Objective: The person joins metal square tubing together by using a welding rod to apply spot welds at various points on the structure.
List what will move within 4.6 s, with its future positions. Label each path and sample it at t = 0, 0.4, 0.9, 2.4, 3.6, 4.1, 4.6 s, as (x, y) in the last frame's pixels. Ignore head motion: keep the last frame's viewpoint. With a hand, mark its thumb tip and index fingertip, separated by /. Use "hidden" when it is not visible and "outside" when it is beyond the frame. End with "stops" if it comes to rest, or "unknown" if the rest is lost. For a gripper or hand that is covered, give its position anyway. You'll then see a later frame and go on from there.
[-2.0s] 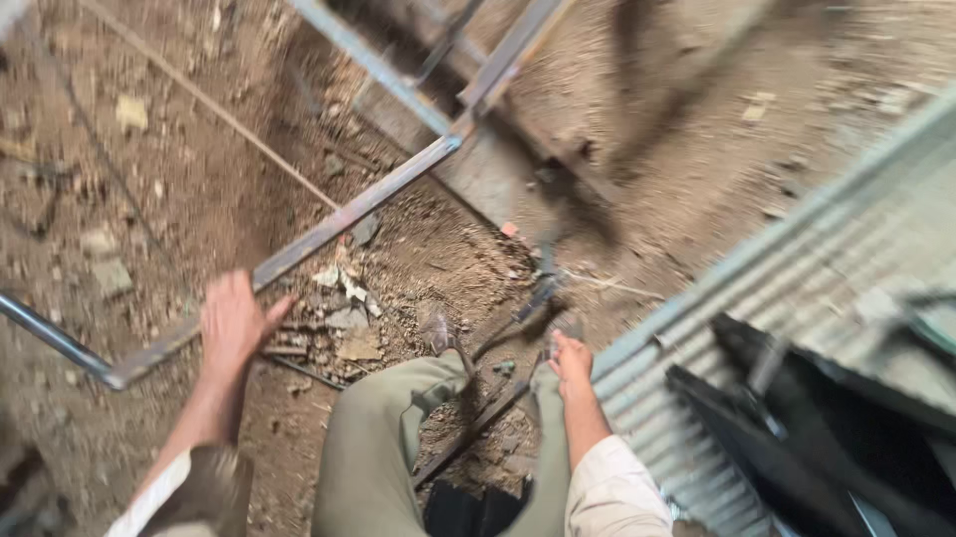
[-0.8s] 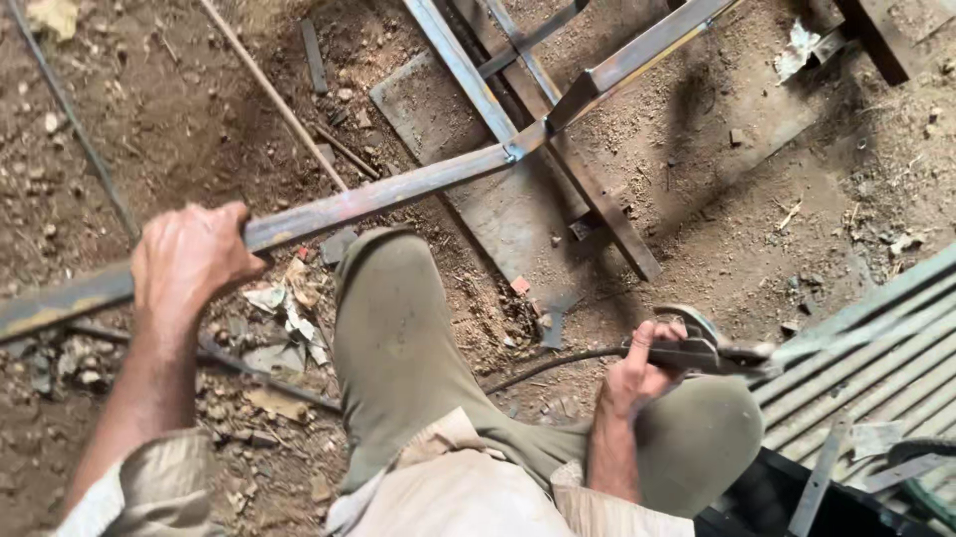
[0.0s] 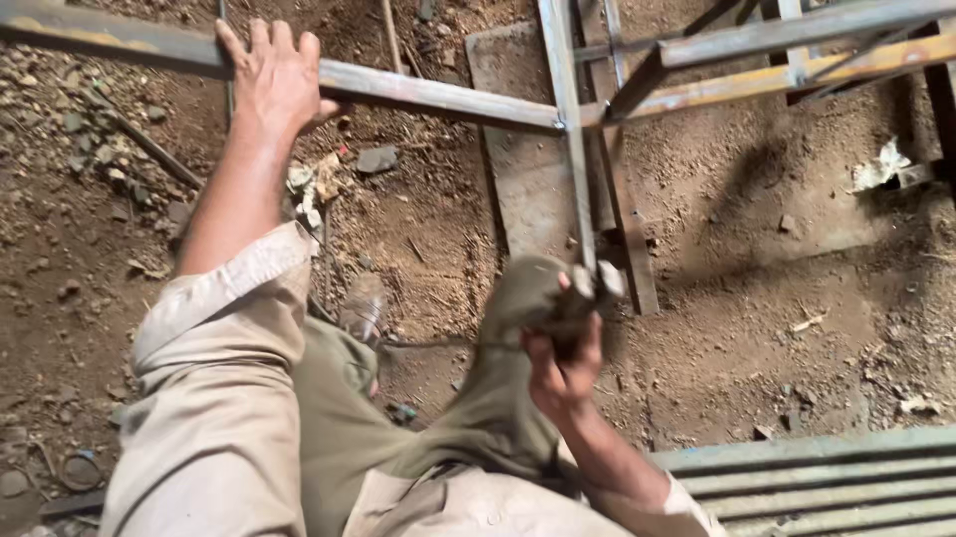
welding electrode holder with rod: (577, 310) (851, 239) (748, 330) (612, 270) (617, 268) (621, 267) (605, 276)
left hand: (334, 107)/(298, 51) (336, 101)/(304, 51) (342, 118)/(314, 81) (370, 127)/(329, 59) (365, 132)/(334, 61) (363, 129)/(332, 58) (365, 126)/(337, 48)
right hand: (540, 332)/(555, 307) (728, 278)/(731, 233) (640, 375)/(786, 329) (542, 323)/(639, 259) (548, 323)/(647, 261) (549, 325)/(653, 264) (542, 324)/(640, 261)

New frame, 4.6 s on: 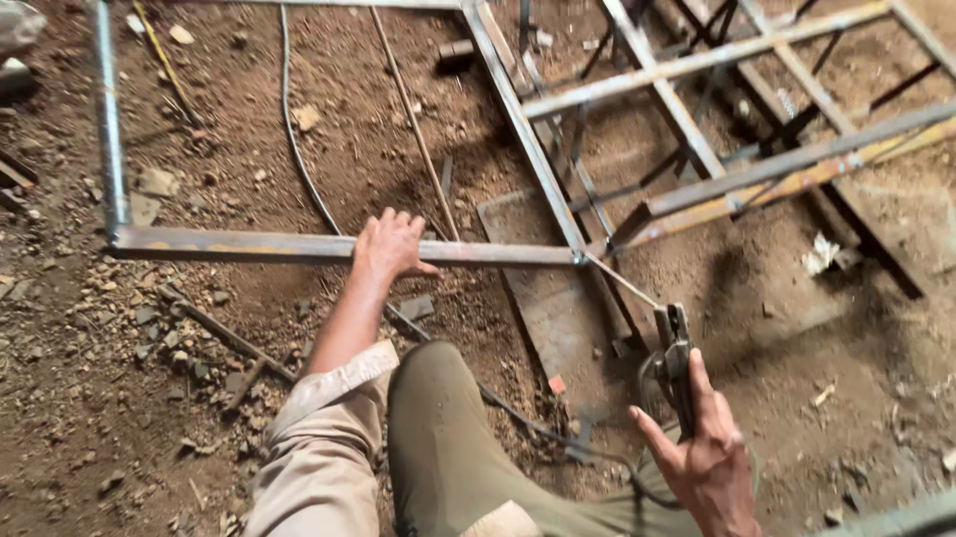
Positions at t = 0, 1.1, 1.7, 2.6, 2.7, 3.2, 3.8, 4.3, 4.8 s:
welding electrode holder with rod: (675, 365) (703, 393) (664, 455) (673, 421) (671, 427) (677, 434) (687, 440) (689, 423) (677, 407)
left hand: (440, 282)/(414, 230) (436, 274)/(415, 238) (444, 282)/(406, 230) (440, 280)/(409, 226) (441, 282)/(410, 226) (415, 278)/(387, 251) (430, 291)/(400, 269) (430, 279)/(392, 265) (428, 283)/(386, 274)
right hand: (638, 414)/(702, 348) (660, 419)/(731, 383) (670, 451)/(683, 446) (623, 424)/(700, 421) (624, 430)/(696, 427) (626, 442)/(702, 434) (630, 443)/(712, 439) (632, 432)/(713, 424) (624, 420)/(697, 406)

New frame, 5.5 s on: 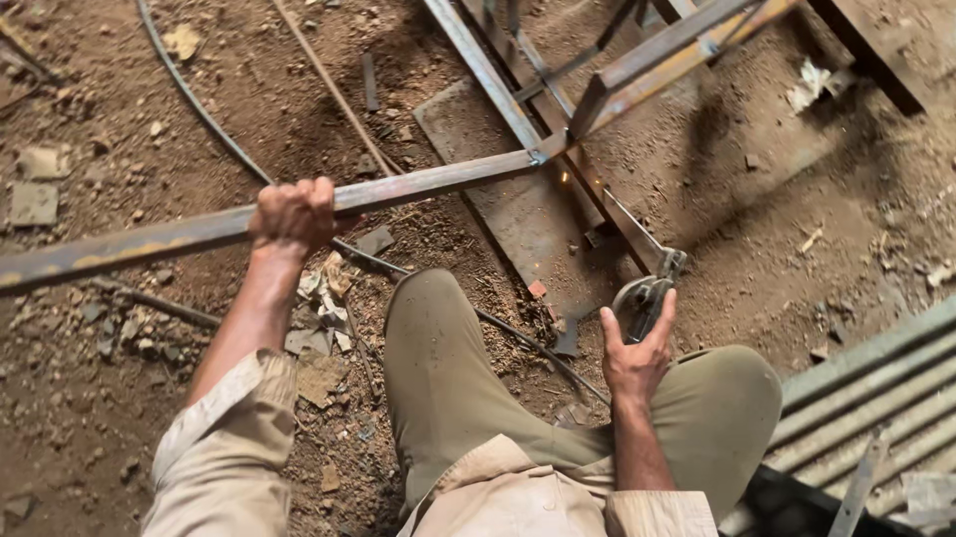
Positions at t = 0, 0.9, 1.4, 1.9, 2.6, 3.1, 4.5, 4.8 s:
welding electrode holder with rod: (651, 295) (769, 370) (665, 276) (648, 262) (651, 266) (649, 269) (645, 266) (639, 265)
left hand: (359, 199)/(316, 216) (356, 222)/(307, 214) (359, 217)/(317, 208) (369, 226)/(332, 167) (352, 221)/(332, 175) (356, 226)/(333, 173) (366, 223)/(327, 184) (343, 212)/(333, 170)
right hand: (603, 311)/(677, 289) (687, 399)/(809, 367) (620, 329)/(689, 258) (611, 325)/(671, 248) (613, 328)/(673, 251) (610, 324)/(668, 249) (607, 327)/(665, 252) (610, 331)/(661, 253)

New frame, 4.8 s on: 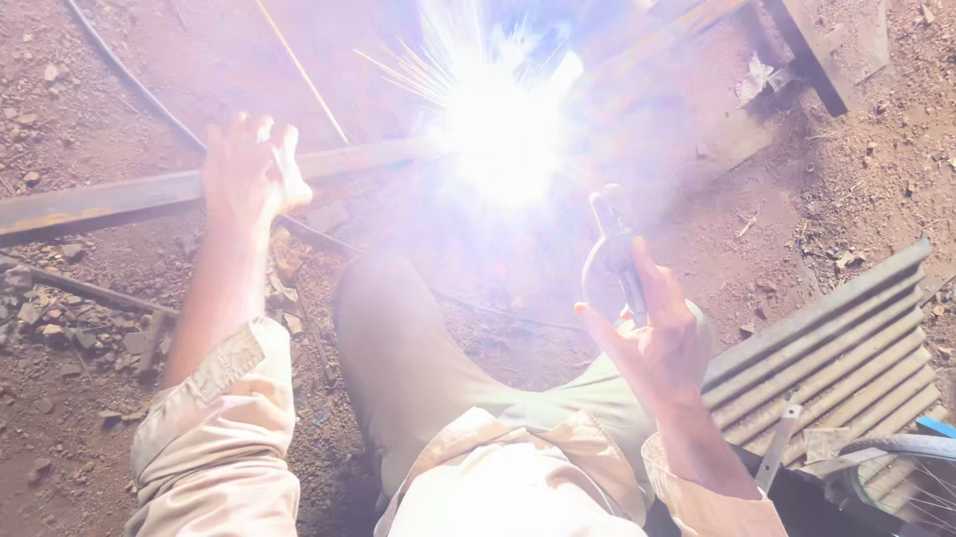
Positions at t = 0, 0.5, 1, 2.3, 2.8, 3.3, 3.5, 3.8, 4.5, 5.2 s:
welding electrode holder with rod: (617, 251) (620, 253) (619, 251) (619, 252) (618, 253) (617, 256) (616, 255) (615, 255) (614, 271) (575, 286)
left hand: (296, 183)/(284, 134) (316, 199)/(283, 135) (316, 202)/(279, 141) (321, 199)/(280, 140) (323, 201)/(283, 136) (316, 200)/(281, 139) (317, 200)/(282, 136) (319, 200)/(282, 141) (322, 199)/(279, 148) (314, 163)/(284, 152)
right hand: (585, 315)/(640, 240) (584, 310)/(643, 237) (584, 311)/(642, 237) (584, 313)/(639, 240) (582, 312)/(638, 241) (582, 313)/(640, 241) (580, 314)/(637, 241) (581, 316)/(638, 243) (575, 322)/(633, 254) (578, 330)/(595, 275)

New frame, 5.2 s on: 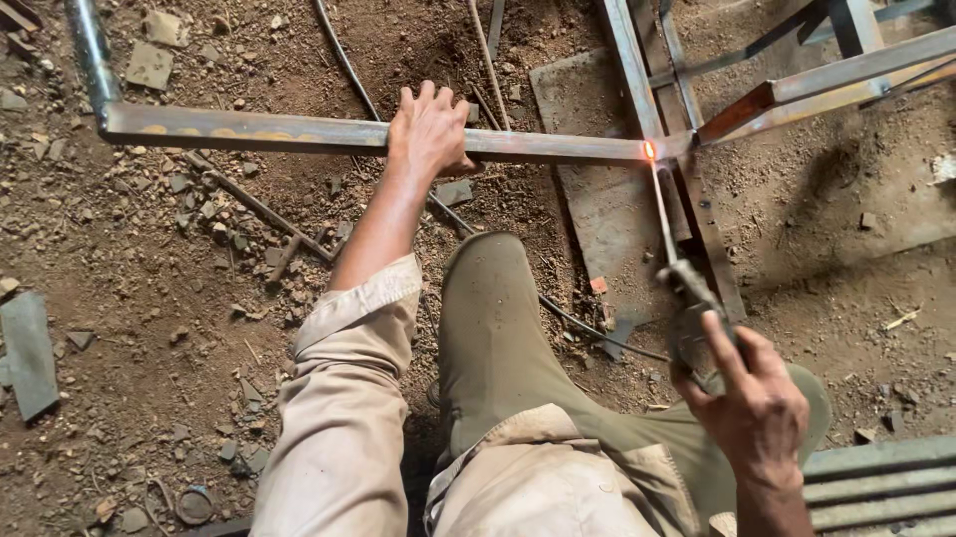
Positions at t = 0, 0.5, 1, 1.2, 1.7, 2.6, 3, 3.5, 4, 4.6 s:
welding electrode holder with rod: (696, 321) (725, 344) (697, 354) (693, 346) (692, 344) (723, 318) (688, 318) (688, 349) (631, 380) (591, 339)
left hand: (469, 139)/(447, 123) (471, 169)/(451, 111) (463, 169)/(439, 115) (463, 168)/(435, 117) (459, 171)/(442, 113) (463, 173)/(443, 111) (458, 171)/(428, 129) (453, 163)/(431, 128) (464, 161)/(441, 136) (462, 160)/(453, 137)
right hand: (684, 365)/(724, 315) (656, 365)/(755, 345) (635, 374)/(722, 356) (633, 369)/(718, 347) (634, 364)/(717, 343) (655, 340)/(751, 315) (630, 327)/(719, 301) (637, 345)/(722, 347) (601, 361)/(663, 392) (564, 325)/(607, 342)

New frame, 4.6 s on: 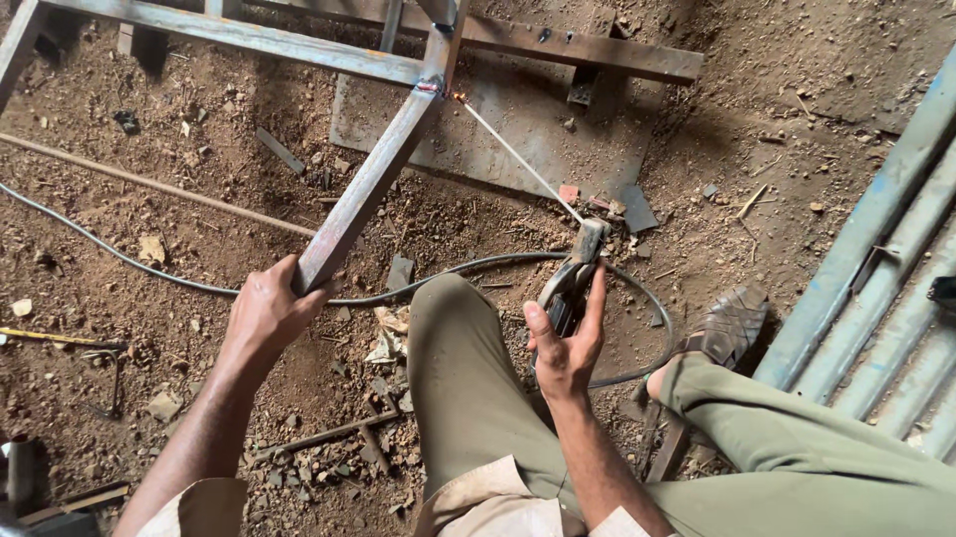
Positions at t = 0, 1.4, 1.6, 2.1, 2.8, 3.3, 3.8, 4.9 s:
welding electrode holder with rod: (574, 280) (598, 275) (598, 273) (594, 270) (607, 264) (595, 264) (588, 265) (607, 267)
right hand: (532, 306)/(595, 258) (583, 287)/(613, 247) (584, 283)/(607, 247) (574, 285)/(610, 246) (581, 277)/(624, 244) (568, 288)/(612, 237) (559, 288)/(605, 241) (568, 288)/(614, 243)

